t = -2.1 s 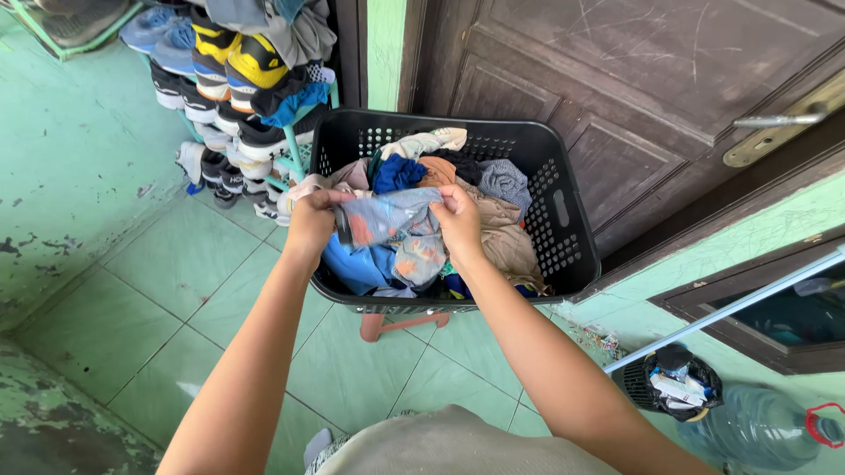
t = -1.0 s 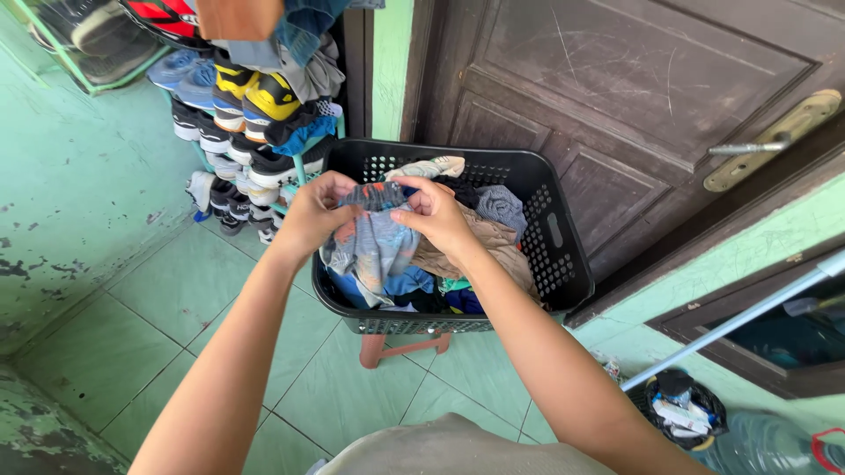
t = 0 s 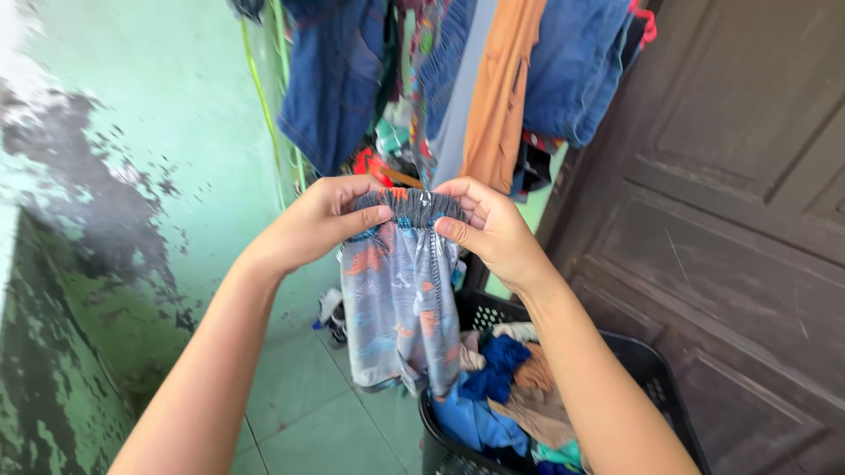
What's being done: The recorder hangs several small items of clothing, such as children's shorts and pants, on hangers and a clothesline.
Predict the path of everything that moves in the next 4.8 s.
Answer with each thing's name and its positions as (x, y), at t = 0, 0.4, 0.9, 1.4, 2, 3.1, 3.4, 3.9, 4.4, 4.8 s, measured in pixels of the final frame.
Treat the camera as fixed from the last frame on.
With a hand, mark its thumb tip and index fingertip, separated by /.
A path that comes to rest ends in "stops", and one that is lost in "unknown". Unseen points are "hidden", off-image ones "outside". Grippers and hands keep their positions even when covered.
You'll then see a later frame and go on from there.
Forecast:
grey-blue dinosaur print shorts: (399, 288) (357, 252) (339, 219) (375, 127) (424, 47) (422, 133) (408, 153) (424, 143) (415, 152) (403, 123)
left hand: (388, 217)/(396, 213) (354, 134)/(361, 133) (335, 98)/(337, 102) outside outside outside (383, 2)/outside (426, 25)/outside (430, 15)/outside (408, 7)/outside
right hand: (436, 225)/(431, 199) (406, 169)/(402, 126) (388, 125)/(383, 79) outside outside outside (435, 11)/outside (444, 14)/(449, 2) (449, 17)/outside (422, 14)/(430, 26)

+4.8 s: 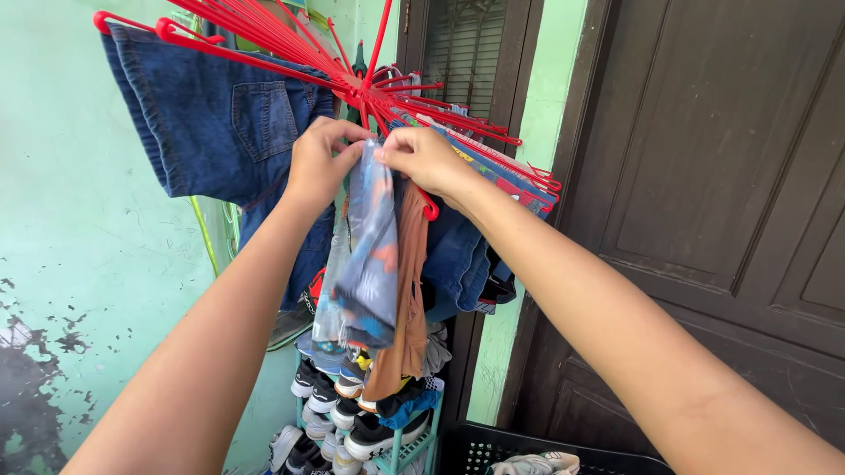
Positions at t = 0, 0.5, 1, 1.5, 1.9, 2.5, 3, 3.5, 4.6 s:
grey-blue dinosaur print shorts: (363, 247) (382, 249) (384, 235) (390, 239) (395, 246) (392, 238) (419, 225) (440, 220) (436, 184)
left hand: (363, 149)/(367, 134) (385, 142)/(384, 125) (383, 144)/(381, 131) (392, 152)/(391, 126) (404, 163)/(399, 140) (388, 146)/(396, 130) (398, 140)/(405, 122) (410, 159)/(419, 112) (484, 209)/(482, 155)
right hand: (376, 155)/(384, 163) (391, 126)/(403, 134) (397, 161)/(403, 156) (413, 162)/(399, 151) (405, 175)/(431, 167) (431, 200)/(432, 183) (482, 214)/(488, 200) (517, 183)/(507, 158) (517, 157)/(506, 137)

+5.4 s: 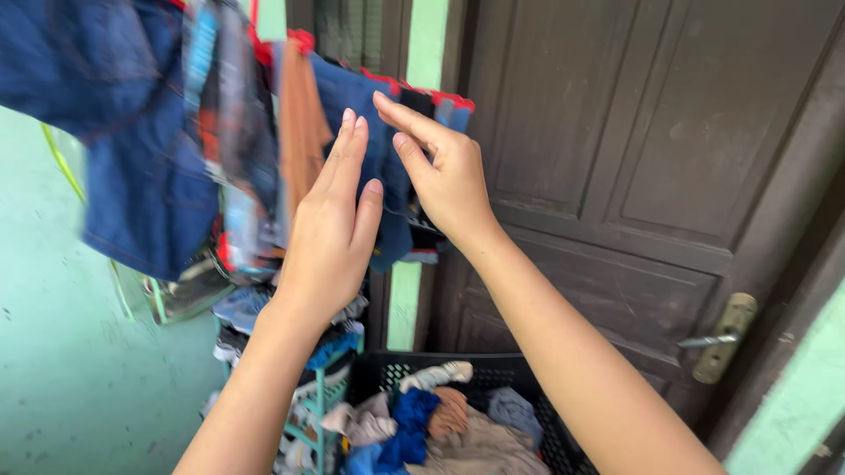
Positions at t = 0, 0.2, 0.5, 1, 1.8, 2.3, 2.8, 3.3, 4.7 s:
tan shorts: (486, 449) (486, 449) (486, 449) (486, 449) (499, 470) outside outside outside outside
left hand: (375, 185)/(360, 121) (418, 229)/(404, 169) (451, 320)/(444, 275) (468, 424)/(464, 388) outside outside outside (462, 443)/(455, 421) (302, 407)/(301, 401)
right hand: (397, 134)/(382, 95) (427, 191)/(417, 157) (459, 287)/(448, 262) (485, 404)/(475, 384) outside/(474, 473) (506, 464)/(509, 468) outside/(505, 471) outside/(472, 470) (355, 400)/(354, 388)

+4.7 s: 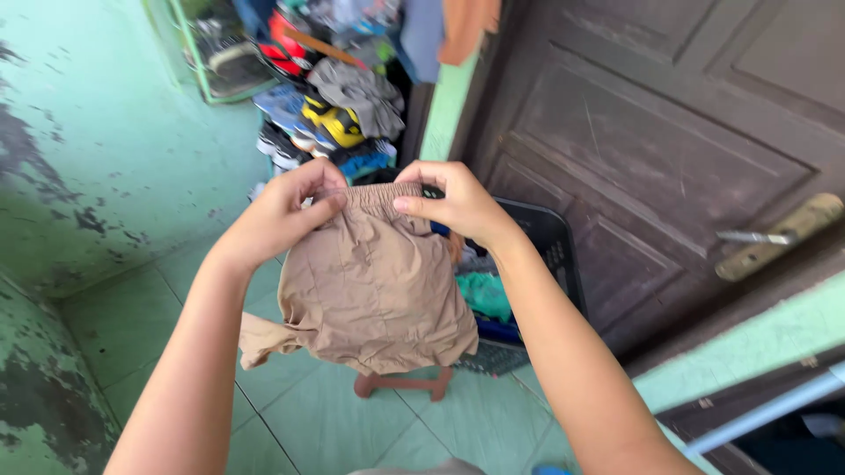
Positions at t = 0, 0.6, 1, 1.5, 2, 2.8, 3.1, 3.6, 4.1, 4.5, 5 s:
tan shorts: (372, 284) (251, 210) (137, 111) outside outside outside outside outside outside outside outside
left hand: (344, 202)/(343, 197) (236, 101)/(236, 86) outside outside outside outside outside outside outside outside outside
right hand: (395, 206)/(394, 196) (258, 85)/(257, 50) outside outside outside unknown

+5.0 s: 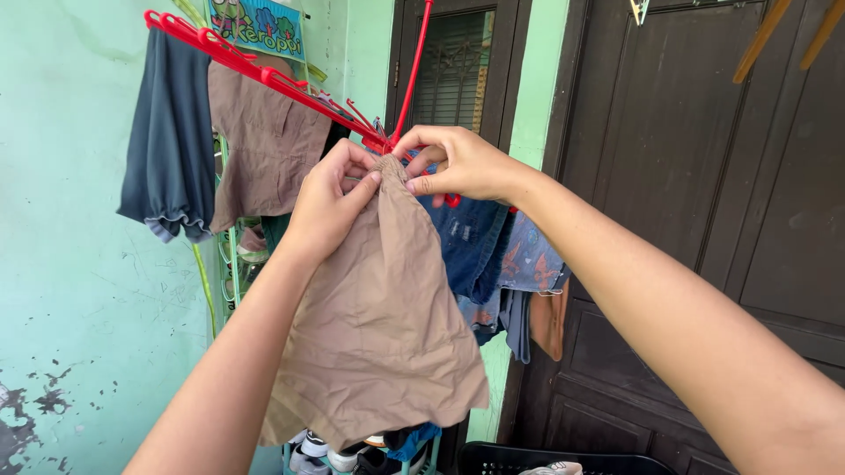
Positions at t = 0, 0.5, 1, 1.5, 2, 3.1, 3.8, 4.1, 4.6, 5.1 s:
tan shorts: (376, 310) (395, 340) (377, 342) (363, 295) (369, 289) (372, 289) (381, 274) (380, 266) (390, 270) (392, 273)
left hand: (379, 177)/(373, 170) (380, 204)/(382, 181) (383, 199)/(388, 192) (368, 171)/(375, 158) (376, 171)/(383, 160) (391, 183)/(395, 173) (398, 173)/(403, 171) (401, 178)/(413, 187) (410, 183)/(418, 180) (412, 183)/(419, 185)
right hand: (407, 188)/(396, 159) (408, 214)/(403, 196) (391, 210)/(393, 165) (409, 211)/(401, 172) (431, 233)/(388, 187) (438, 243)/(397, 202) (430, 203)/(400, 190) (415, 195)/(406, 188) (428, 208)/(423, 214) (434, 222)/(439, 212)

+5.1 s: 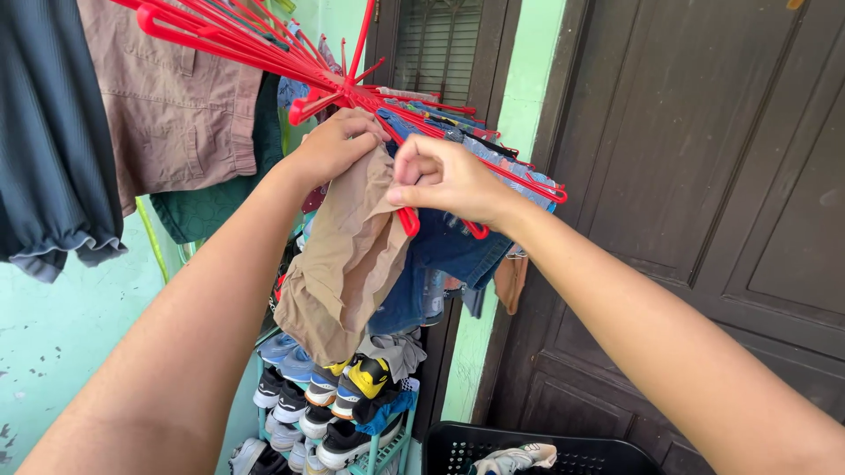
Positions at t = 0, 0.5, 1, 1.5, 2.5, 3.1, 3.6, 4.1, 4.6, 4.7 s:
tan shorts: (346, 253) (348, 250) (365, 246) (375, 241) (413, 231) (450, 217) (471, 184) (531, 144) (478, 168) (478, 168)
left hand: (375, 140)/(385, 142) (385, 150)/(392, 149) (400, 153)/(401, 147) (402, 145)/(409, 143) (420, 138)/(422, 128) (456, 163)/(443, 114) (503, 225)/(493, 163) (491, 255)/(524, 182) (570, 346)/(583, 262) (582, 376)/(591, 294)
right hand: (393, 194)/(402, 180) (394, 191)/(416, 196) (417, 212)/(428, 197) (421, 197)/(437, 175) (497, 210)/(503, 198) (543, 198)/(528, 177) (554, 181)/(566, 137) (589, 219)/(579, 173) (633, 318)/(628, 247) (636, 353)/(632, 283)

